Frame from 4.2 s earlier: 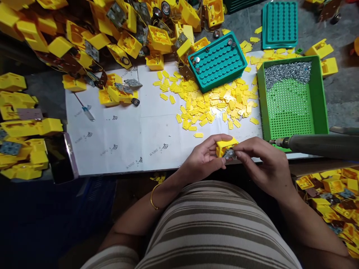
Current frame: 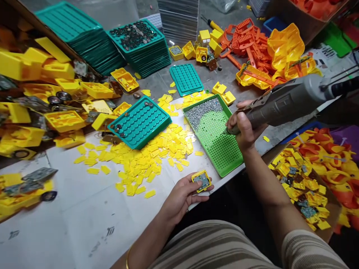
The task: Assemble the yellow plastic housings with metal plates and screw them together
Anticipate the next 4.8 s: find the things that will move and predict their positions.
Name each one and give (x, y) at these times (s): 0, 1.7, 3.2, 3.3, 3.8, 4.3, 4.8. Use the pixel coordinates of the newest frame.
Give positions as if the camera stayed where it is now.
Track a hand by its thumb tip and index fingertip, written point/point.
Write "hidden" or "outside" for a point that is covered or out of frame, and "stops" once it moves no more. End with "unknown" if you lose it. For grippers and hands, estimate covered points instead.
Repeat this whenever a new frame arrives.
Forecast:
yellow plastic housing with plate: (201, 181) (201, 181) (174, 199) (171, 204) (144, 210) (134, 207) (112, 193)
grey electric screwdriver: (280, 105) (267, 162) (263, 154) stops
left hand: (204, 182)/(205, 176) (209, 179)/(210, 176) (175, 205)/(174, 184) (173, 210)/(172, 187) (144, 217)/(151, 193) (135, 213)/(144, 190) (108, 193)/(118, 178)
right hand: (239, 113)/(239, 108) (216, 193)/(213, 171) (194, 204)/(192, 200) (135, 162)/(124, 161) (122, 137)/(123, 137) (119, 130)/(118, 130) (118, 190)/(117, 187)

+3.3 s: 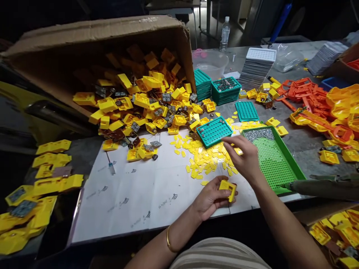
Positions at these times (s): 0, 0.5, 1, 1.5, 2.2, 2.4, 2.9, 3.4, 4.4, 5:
yellow plastic housing with plate: (227, 191) (209, 186) (204, 180) (195, 165) (200, 167) (199, 167) (200, 166) (195, 163) (203, 172) (205, 176)
left hand: (232, 193)/(227, 180) (214, 187)/(212, 178) (209, 182)/(208, 173) (195, 163)/(198, 158) (203, 167)/(201, 161) (203, 168)/(200, 161) (200, 164)/(200, 160) (194, 161)/(196, 158) (207, 174)/(207, 165) (205, 174)/(208, 169)
right hand: (226, 147)/(221, 145) (204, 135)/(202, 136) (202, 131)/(201, 131) (201, 164)/(199, 163) (207, 164)/(206, 166) (206, 166)/(205, 169) (210, 131)/(208, 132) (207, 131)/(204, 131) (209, 174)/(213, 174) (207, 176)/(206, 169)

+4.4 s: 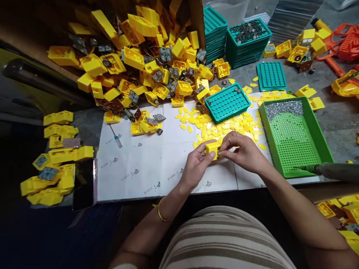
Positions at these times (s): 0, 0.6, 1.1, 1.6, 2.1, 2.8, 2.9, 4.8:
yellow plastic housing with plate: (213, 150) (214, 154) (214, 152) (212, 159) (207, 183) (217, 167) (214, 167) (239, 165)
left hand: (217, 152)/(217, 142) (215, 152)/(217, 147) (211, 152)/(212, 142) (213, 162)/(208, 151) (211, 185)/(209, 172) (211, 164)/(214, 158) (210, 162)/(213, 157) (235, 159)/(237, 157)
right hand: (219, 152)/(223, 153) (217, 155)/(216, 147) (221, 158)/(218, 152) (218, 165)/(216, 158) (220, 170)/(215, 162) (233, 163)/(226, 161) (233, 165)/(225, 161) unknown

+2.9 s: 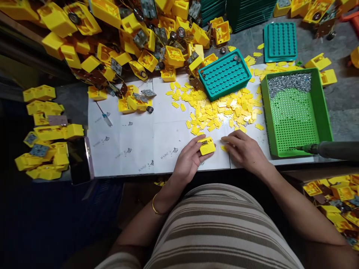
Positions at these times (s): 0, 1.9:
yellow plastic housing with plate: (206, 146) (232, 145)
left hand: (202, 142)/(206, 137) (228, 139)/(231, 137)

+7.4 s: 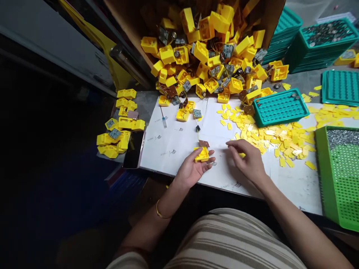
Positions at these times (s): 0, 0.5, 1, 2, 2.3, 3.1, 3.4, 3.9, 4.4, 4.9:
yellow plastic housing with wires: (202, 155) (197, 162) (196, 165) (251, 179) (245, 174) (257, 171) (261, 174) (261, 177) (262, 177) (266, 177)
small brown and grey circuit plate: (204, 143) (199, 150) (200, 154) (263, 173) (260, 175) (273, 170) (272, 167) (271, 165) (274, 167) (280, 171)
left hand: (203, 149)/(208, 148) (198, 157)/(204, 155) (197, 159)/(205, 157) (248, 172)/(258, 171) (243, 162)/(256, 170) (256, 160)/(263, 168) (262, 164)/(267, 175) (263, 168)/(268, 169) (264, 168)/(267, 170) (277, 187)/(271, 173)
right hand: (226, 151)/(221, 147) (197, 135)/(192, 135) (199, 143)/(193, 144) (274, 186)/(267, 178) (275, 182)/(270, 177) (273, 181)/(269, 176) (267, 182)/(264, 178) (266, 184)/(266, 189) (268, 184)/(262, 184) (291, 186)/(290, 163)

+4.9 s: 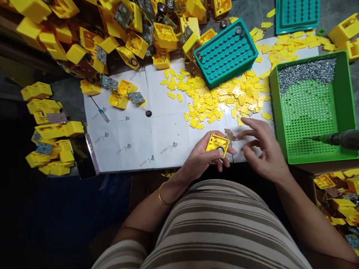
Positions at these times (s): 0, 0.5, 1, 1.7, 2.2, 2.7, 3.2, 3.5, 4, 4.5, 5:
yellow plastic housing with wires: (218, 146) (217, 155) (219, 161) (218, 144) (218, 142) (220, 143) (219, 140) (220, 141) (222, 146) (220, 142) (217, 143)
small brown and grey circuit plate: (230, 134) (233, 138) (231, 141) (227, 143) (223, 155) (224, 155) (228, 156) (237, 154) (239, 155) (232, 159) (225, 160)
left hand: (226, 153)/(223, 140) (226, 150)/(224, 150) (231, 158)/(230, 158) (215, 139)/(221, 134) (218, 148)/(222, 132) (225, 153)/(225, 134) (226, 150)/(222, 129) (227, 148)/(224, 131) (221, 140)/(224, 132) (223, 141)/(221, 131) (222, 147)/(222, 133)
right hand: (243, 146)/(239, 123) (236, 141)/(232, 135) (233, 143)/(227, 130) (230, 148)/(226, 139) (237, 159)/(222, 153) (234, 158)/(221, 153) (237, 161)/(225, 156) (240, 156)/(235, 156) (242, 154)/(238, 156) (238, 159)/(230, 160) (234, 159)/(223, 156)

